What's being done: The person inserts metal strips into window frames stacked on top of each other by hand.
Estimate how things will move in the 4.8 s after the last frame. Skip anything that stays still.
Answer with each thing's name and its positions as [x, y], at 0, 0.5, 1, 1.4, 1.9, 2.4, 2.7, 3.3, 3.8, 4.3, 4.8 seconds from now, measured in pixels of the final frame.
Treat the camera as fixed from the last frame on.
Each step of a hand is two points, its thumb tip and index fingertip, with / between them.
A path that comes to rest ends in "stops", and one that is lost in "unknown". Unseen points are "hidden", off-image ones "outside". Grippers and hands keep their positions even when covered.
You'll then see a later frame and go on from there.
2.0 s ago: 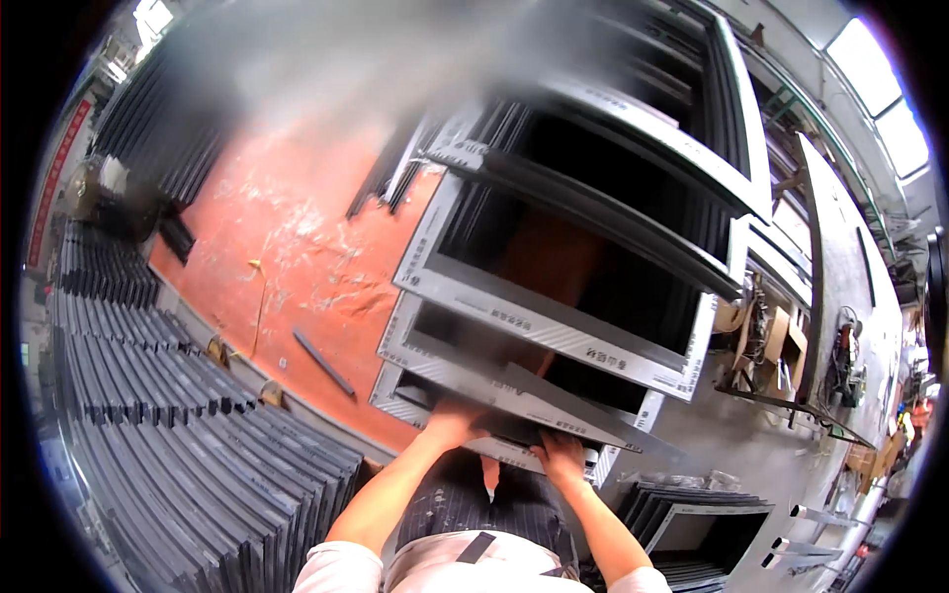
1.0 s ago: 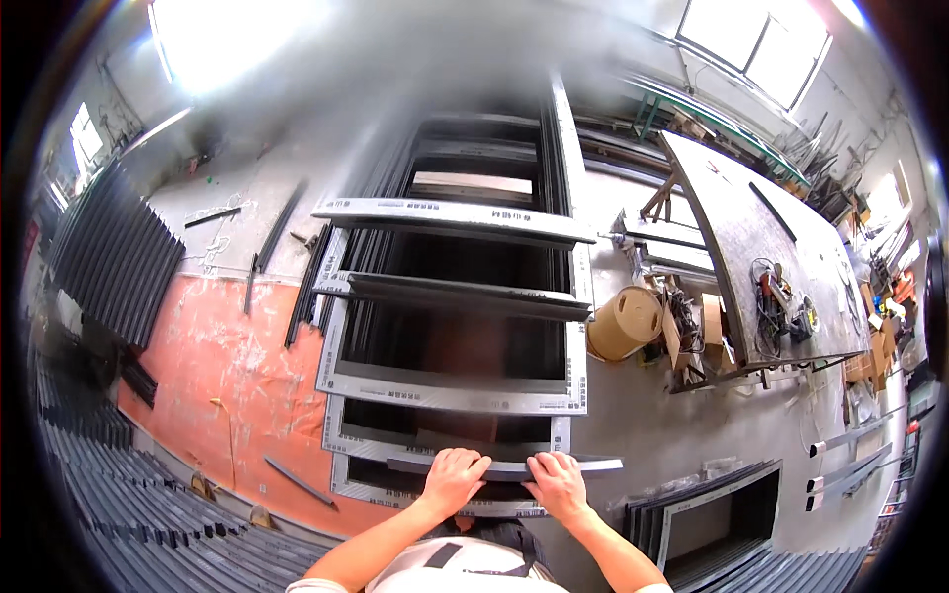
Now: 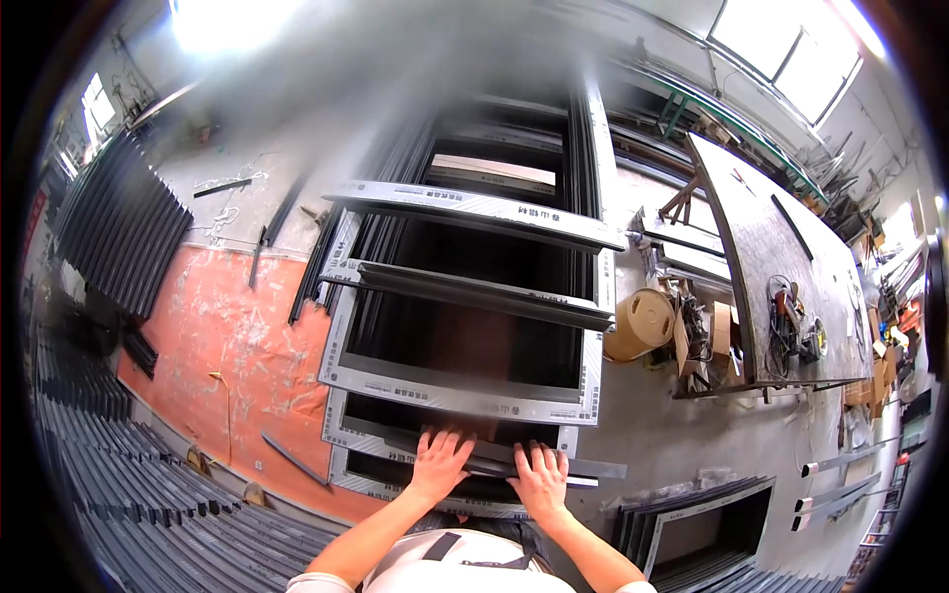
dark gray metal strip: [486, 292] [486, 292] [485, 290] [467, 306] [471, 517] [459, 497] [465, 494] [445, 492] [439, 492] [445, 494] [450, 491]
left hand: [467, 474]/[474, 438] [467, 473]/[473, 434] [457, 471]/[450, 439] [455, 483]/[445, 455] [449, 523]/[444, 503] [440, 496]/[437, 481] [441, 495]/[439, 477] [426, 497]/[424, 478] [421, 490]/[416, 473] [429, 490]/[421, 475] [428, 493]/[424, 479]
right hand: [512, 483]/[518, 448] [513, 471]/[520, 438] [554, 325]/[550, 292] [545, 360]/[543, 339] [496, 537]/[493, 514] [484, 506]/[487, 489] [489, 502]/[492, 487] [476, 501]/[478, 495] [466, 488]/[472, 482] [473, 495]/[475, 491] [471, 499]/[476, 488]

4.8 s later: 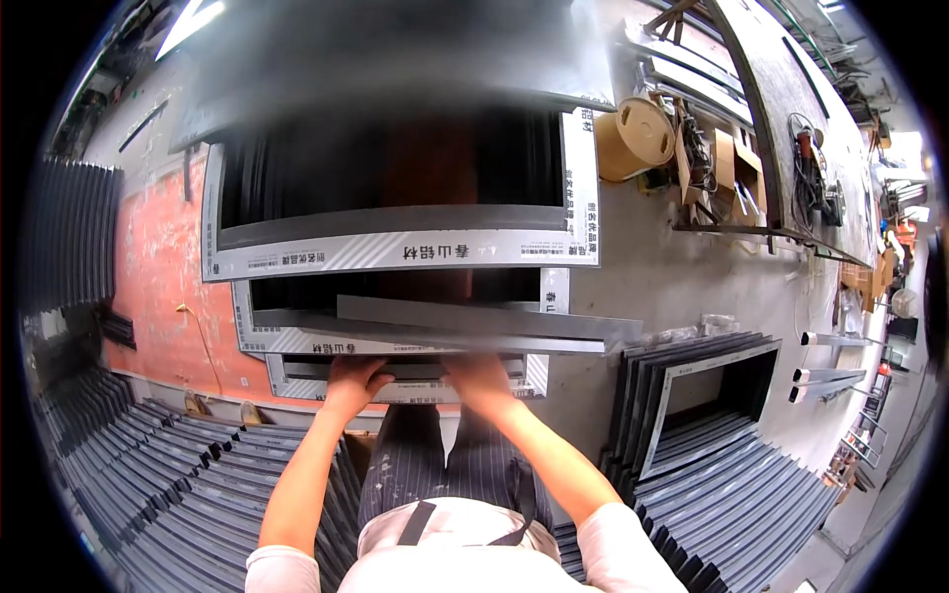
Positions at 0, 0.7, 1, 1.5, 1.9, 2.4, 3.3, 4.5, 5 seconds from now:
long gray metal strip: [489, 319] [489, 319] [489, 319] [487, 316] [536, 346] [589, 322] [444, 296] [524, 348] [645, 365]
gray metal strip: [452, 339] [452, 339] [452, 339] [456, 332] [525, 342] [591, 340] [426, 295] [570, 330] [661, 338]
dark gray metal strip: [415, 371] [413, 374] [415, 371] [405, 389] [405, 389] [405, 389] hidden hidden hidden
window frame with printed white film: [397, 344] [397, 344] [397, 344] [397, 344] [398, 329] [405, 351] [390, 415] hidden hidden
window frame with printed white film: [400, 252] [400, 252] [400, 252] [400, 252] [400, 252] [396, 267] [378, 344] [411, 460] [411, 460]
window frame with printed white film: [393, 86] [393, 86] [393, 86] [393, 86] [393, 86] [380, 109] [364, 178] [370, 357] [397, 407]
window frame with printed white film: outside outside outside outside outside outside [322, 37] [331, 215] [355, 285]
left hand: [391, 378]/[382, 359] [397, 403]/[391, 362] [393, 395]/[391, 360] [313, 344]/[311, 329] [394, 311]/[387, 297] [414, 327]/[411, 325] [344, 308]/[335, 311] [390, 377]/[372, 336] [396, 425]/[387, 396]
right hand: [443, 377]/[447, 359] [459, 381]/[450, 361] [461, 396]/[457, 361] [500, 353]/[505, 303] [551, 368]/[552, 343] [598, 401]/[620, 383] [482, 361]/[487, 319] [553, 474]/[561, 430] [623, 477]/[641, 443]

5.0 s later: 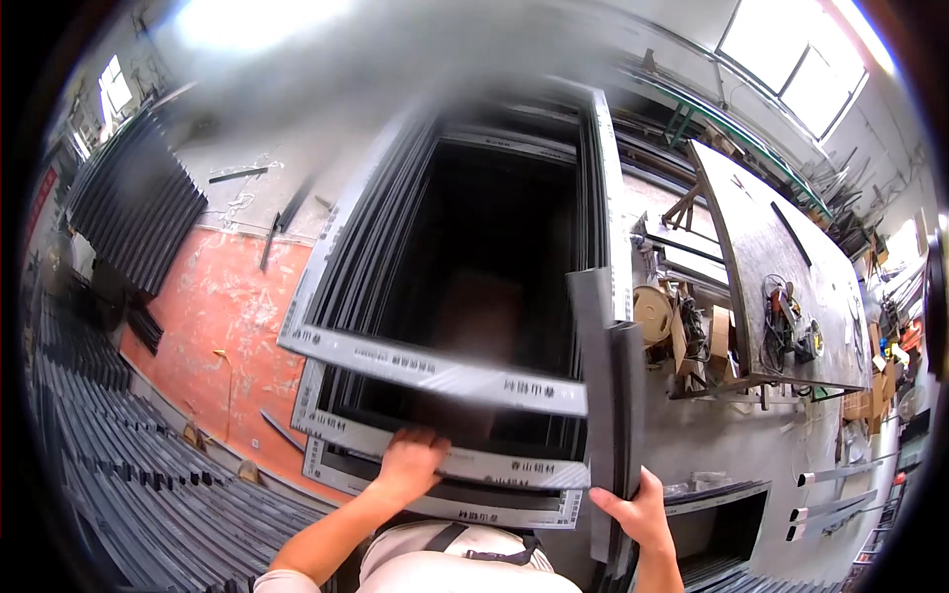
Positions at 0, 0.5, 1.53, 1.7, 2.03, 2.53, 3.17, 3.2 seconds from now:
long gray metal strip: [605, 423] [441, 371] [501, 421] [524, 443] [581, 403] [637, 378] [630, 387] [627, 384]
gray metal strip: [627, 437] [422, 376] [486, 413] [459, 406] [453, 406] [457, 406] [454, 395] [454, 395]
window frame with printed white film: [442, 461] [437, 489] stops
window frame with printed white film: [442, 374] [442, 428] stops
left hand: [436, 474]/[441, 448] outside [347, 329]/[349, 356] [350, 336]/[346, 359] [356, 343]/[334, 363] [349, 336]/[332, 359] stops
right hand: [593, 491]/[605, 475] [499, 401]/[506, 377] [463, 404]/[467, 380] [501, 425]/[506, 398] [650, 429]/[665, 396] [655, 414]/[682, 393] [648, 421]/[673, 402] [646, 421]/[672, 401]

